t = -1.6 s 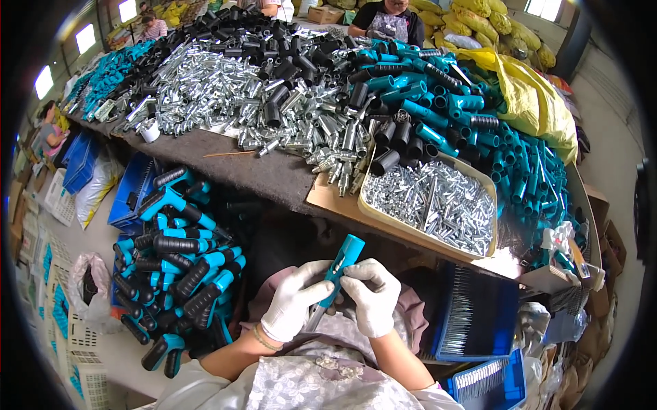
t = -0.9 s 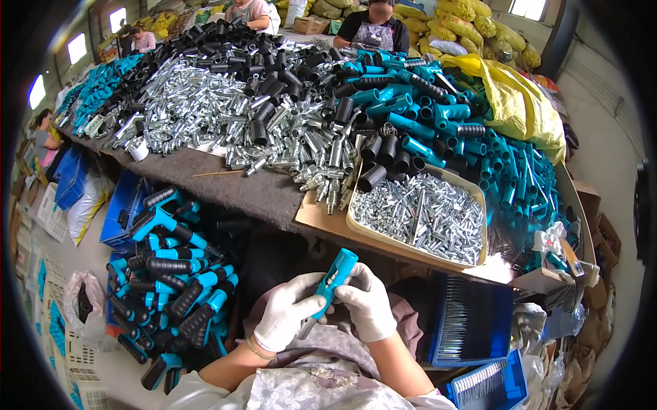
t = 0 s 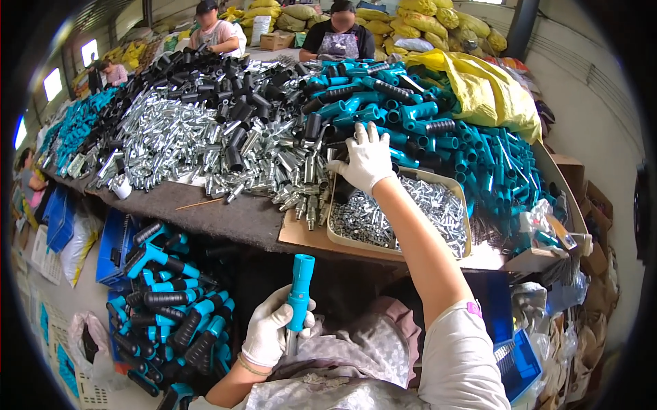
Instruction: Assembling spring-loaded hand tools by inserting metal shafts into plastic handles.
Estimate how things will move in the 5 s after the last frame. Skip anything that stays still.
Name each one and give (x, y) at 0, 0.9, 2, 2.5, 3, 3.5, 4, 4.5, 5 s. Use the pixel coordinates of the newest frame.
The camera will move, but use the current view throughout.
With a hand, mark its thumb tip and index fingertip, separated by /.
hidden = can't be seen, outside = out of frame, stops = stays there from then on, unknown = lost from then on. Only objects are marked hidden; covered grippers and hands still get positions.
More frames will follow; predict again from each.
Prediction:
teal barrel with metal tube: (300, 295) (328, 328) (327, 313) (311, 294) (321, 305) (306, 324) (307, 342) (299, 356) (310, 342)
black plastic sleeve: hidden (340, 297) (332, 310) (317, 289) (326, 302) (315, 319) (320, 342) (328, 348) (325, 340)
teal pistol-grip tool handle: hidden hidden hidden hidden (415, 133) (389, 277) (380, 332) (384, 322) (397, 328)
left hand: (288, 304)/(300, 286) (319, 320)/(335, 310) (337, 331)/(329, 297) (327, 309)/(317, 278) (333, 322)/(324, 287) (320, 339)/(309, 303) (315, 362)/(320, 327) (316, 358)/(327, 344) (306, 349)/(302, 327)
right hand: (333, 162)/(353, 144) (355, 288)/(347, 260) (352, 298)/(351, 291) (428, 111)/(426, 100) (425, 136)/(429, 119) (392, 295)/(406, 257) (377, 352)/(357, 323) (374, 347)/(356, 344) (433, 304)/(388, 267)

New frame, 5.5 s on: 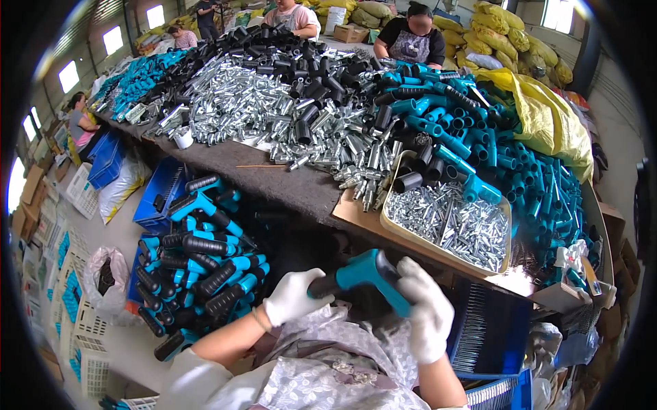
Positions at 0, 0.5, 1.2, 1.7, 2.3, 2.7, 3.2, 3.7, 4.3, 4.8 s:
teal barrel with metal tube: (316, 290) (328, 326) (355, 277) (351, 326) (387, 290) (368, 302) (364, 315) (365, 327) (361, 330) (360, 324)
black plastic sleeve: (323, 287) (337, 328) (368, 275) (359, 328) (381, 322) (386, 317) hidden hidden hidden hidden
teal pistol-grip tool handle: (376, 275) (399, 329) (434, 272) (394, 333) (376, 346) (419, 325) (437, 322) (421, 328) (416, 328) (427, 330)
metal nozzle tip: hidden hidden hidden hidden hidden (333, 290) (331, 298) (333, 316) (328, 325) (323, 305)
left hand: (336, 309)/(333, 294) (327, 327)/(333, 319) (362, 294)/(361, 281) (341, 323)/(344, 314) (353, 170)/(353, 164) (337, 273)/(346, 276) (330, 299)/(335, 296) (331, 322)/(343, 313) (324, 329)/(338, 311) (325, 316)/(334, 298)
right hand: (416, 303)/(400, 283) (428, 292)/(401, 282) (411, 315)/(448, 273) (391, 287)/(388, 285) (377, 306)/(374, 291) (363, 314)/(370, 283) (364, 324)/(362, 297) (347, 333)/(352, 315) (344, 339)/(344, 317) (347, 330)/(353, 308)

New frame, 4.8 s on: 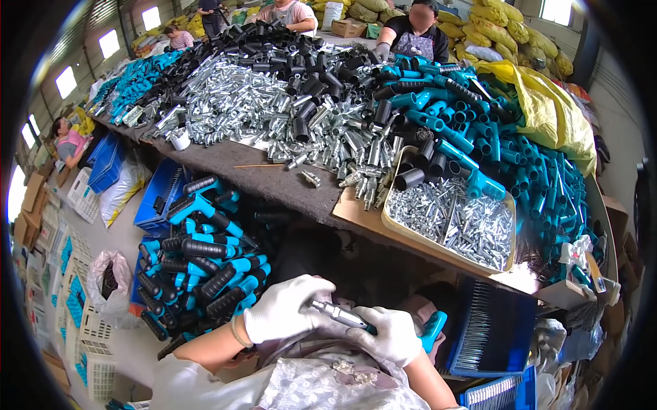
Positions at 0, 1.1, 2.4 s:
teal barrel with metal tube: (362, 325) (367, 322) (394, 354)
metal nozzle tip: (324, 307) (331, 303) (361, 342)
left hand: (326, 318)/(335, 300) (335, 318)/(339, 298) (343, 347)/(366, 344)
right hand: (349, 332)/(355, 309) (355, 329)/(363, 305) (385, 356)/(372, 360)

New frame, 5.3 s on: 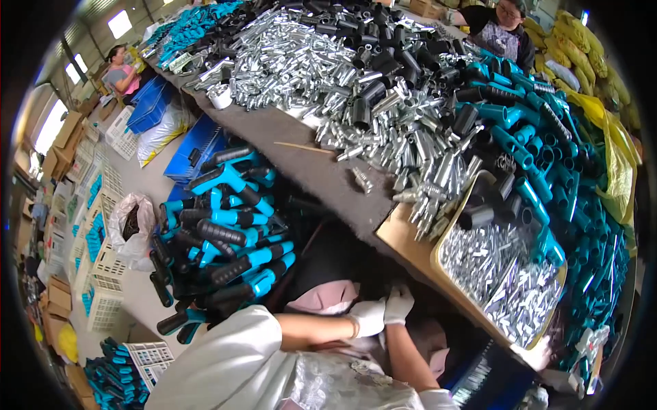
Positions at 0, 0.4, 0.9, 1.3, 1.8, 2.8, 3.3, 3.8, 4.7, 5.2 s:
teal pistol-grip tool handle: hidden (328, 272) (225, 248) hidden hidden hidden hidden hidden hidden hidden
slotted metal outer tube: hidden hidden hidden hidden hidden hidden (428, 267) (419, 292) (414, 302) (386, 319)
metal inner cylinder: hidden hidden hidden hidden hidden hidden hidden (460, 128) (408, 261) (368, 309)
left hand: (379, 320)/(379, 317) (316, 297)/(323, 258) (227, 253)/(232, 234) (233, 258)/(227, 252) (380, 185)/(383, 172) (417, 148)/(420, 140) (452, 169)/(447, 155) (457, 139)/(454, 126) (393, 261)/(403, 245) (366, 320)/(392, 296)
right hand: (394, 286)/(393, 281) (432, 303)/(423, 297) (403, 302)/(397, 298) (395, 311)/(389, 306) (386, 285)/(383, 272) (398, 261)/(379, 246) (439, 275)/(411, 256) (425, 301)/(399, 279) (405, 310)/(408, 294) (378, 328)/(386, 309)

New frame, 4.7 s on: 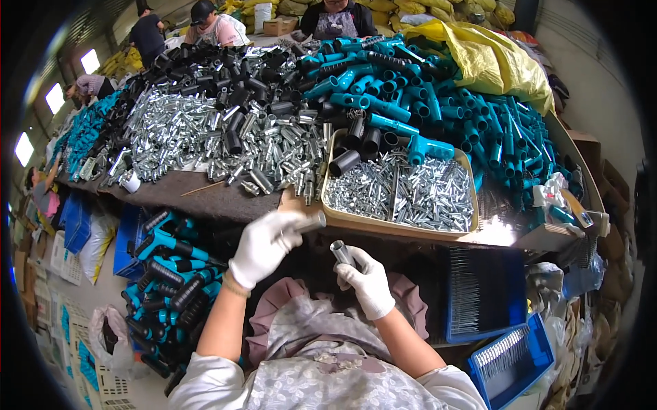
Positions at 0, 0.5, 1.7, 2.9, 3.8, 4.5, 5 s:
slotted metal outer tube: (343, 256) (329, 283) (300, 301) (317, 286) (335, 322) (339, 315) (341, 313)
metal inner cylinder: (309, 223) (308, 281) hidden (276, 276) (319, 326) (322, 320) (323, 316)
dark coil spring: hidden hidden (370, 111) (362, 294) (354, 319) (358, 312) (358, 310)
left hand: (297, 230)/(298, 214) (312, 292)/(319, 260) (317, 312)/(310, 292) (275, 276)/(277, 252) (334, 332)/(336, 316) (335, 326)/(337, 310) (331, 322)/(336, 307)
right hand: (338, 266)/(336, 254) (330, 295)/(327, 276) (386, 103)/(397, 108) (376, 302)/(368, 291) (443, 284)/(442, 282) (459, 304)/(456, 301) (456, 303)/(455, 298)

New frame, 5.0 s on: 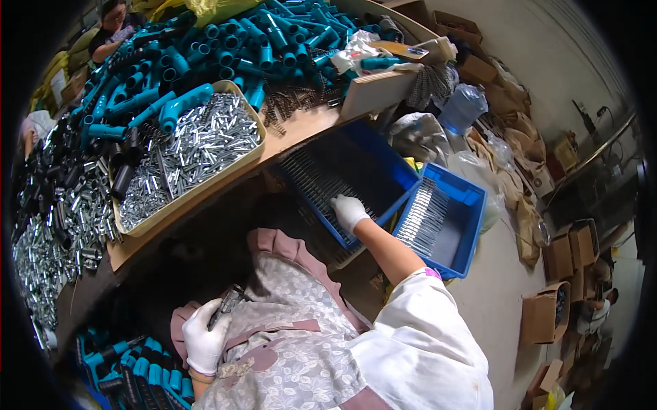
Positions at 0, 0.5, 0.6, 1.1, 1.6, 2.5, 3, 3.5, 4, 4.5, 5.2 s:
slotted metal outer tube: (226, 305) (227, 301) (228, 300) (229, 301) (232, 299) (197, 286) (179, 302) (187, 316) (198, 331) (206, 328) (212, 324)
metal inner cylinder: (215, 320) (215, 316) (216, 315) (217, 315) (220, 314) (194, 314) (188, 327) (181, 340) (191, 351) (196, 350) (202, 341)
dark coil spring: (237, 291) (238, 286) (239, 285) (240, 284) (243, 284) (196, 263) (176, 279) (192, 295) (206, 306) (215, 311) (216, 311)
metal firing pin rod: hidden hidden hidden hidden hidden (219, 288) (211, 301) (214, 312) (229, 277) (226, 287) (220, 303)
left hand: (226, 320)/(218, 303) (228, 315)/(220, 298) (229, 313)/(221, 296) (230, 313)/(222, 296) (232, 312)/(224, 296) (209, 304)/(196, 287) (185, 319)/(176, 304) (198, 334)/(175, 317) (206, 340)/(188, 323) (211, 342)/(197, 326) (221, 335)/(206, 319)
right hand: (339, 210)/(336, 206) (399, 195)/(403, 193) (411, 212)/(411, 211) (412, 242)/(413, 239) (412, 244)/(412, 240) (226, 289)/(222, 279) (216, 309)/(208, 296) (217, 307)/(220, 308) (237, 275)/(234, 269) (228, 296)/(224, 290) (218, 318)/(211, 296)

